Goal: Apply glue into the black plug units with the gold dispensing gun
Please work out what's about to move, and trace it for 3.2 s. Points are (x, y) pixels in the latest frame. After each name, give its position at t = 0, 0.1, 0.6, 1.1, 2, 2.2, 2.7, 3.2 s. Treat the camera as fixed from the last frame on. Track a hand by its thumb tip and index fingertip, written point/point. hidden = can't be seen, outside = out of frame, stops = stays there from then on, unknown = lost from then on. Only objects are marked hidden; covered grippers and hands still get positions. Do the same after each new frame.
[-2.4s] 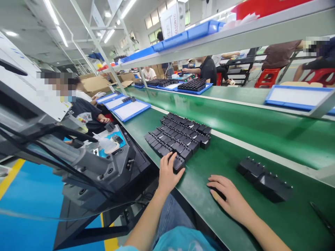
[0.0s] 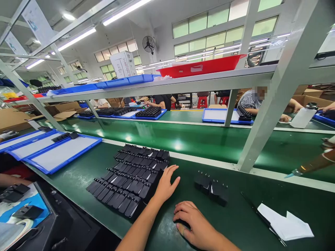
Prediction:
right hand: (179, 227)/(172, 224) (178, 227)/(172, 224) (178, 227)/(172, 224) (178, 228)/(172, 224) (178, 228)/(172, 224) (177, 228)/(172, 224) (176, 229)/(172, 220) (182, 214)/(175, 204)

